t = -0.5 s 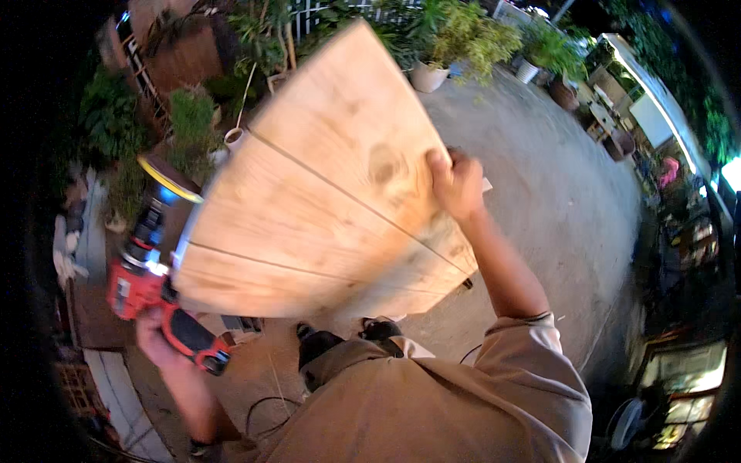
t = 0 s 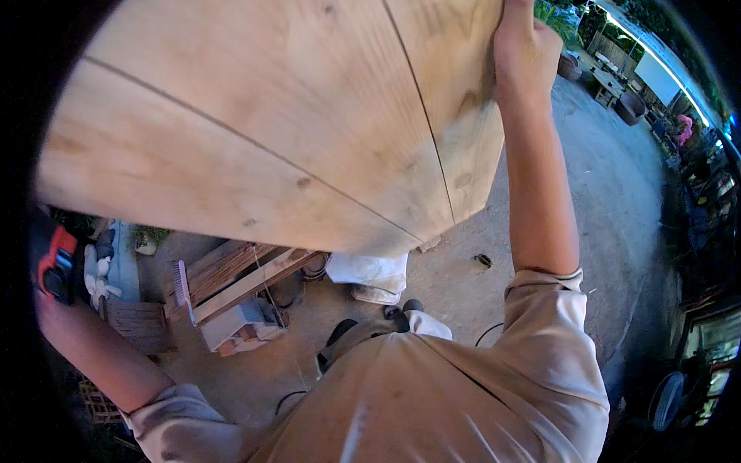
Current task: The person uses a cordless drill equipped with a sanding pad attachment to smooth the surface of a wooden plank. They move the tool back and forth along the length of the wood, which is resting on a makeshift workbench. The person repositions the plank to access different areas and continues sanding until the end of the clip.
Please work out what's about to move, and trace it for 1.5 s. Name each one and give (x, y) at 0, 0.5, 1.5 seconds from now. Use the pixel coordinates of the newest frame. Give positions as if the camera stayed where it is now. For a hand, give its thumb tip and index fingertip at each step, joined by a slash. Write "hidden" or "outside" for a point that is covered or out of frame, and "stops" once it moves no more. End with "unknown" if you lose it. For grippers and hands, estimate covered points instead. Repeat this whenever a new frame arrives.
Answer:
wide light wooden board: (301, 116) (230, 113) (333, 236)
red cordless drill with sanding pad: (101, 250) hidden (259, 292)
right hand: outside/(488, 24) (532, 10)/(485, 60) (351, 217)/(385, 194)

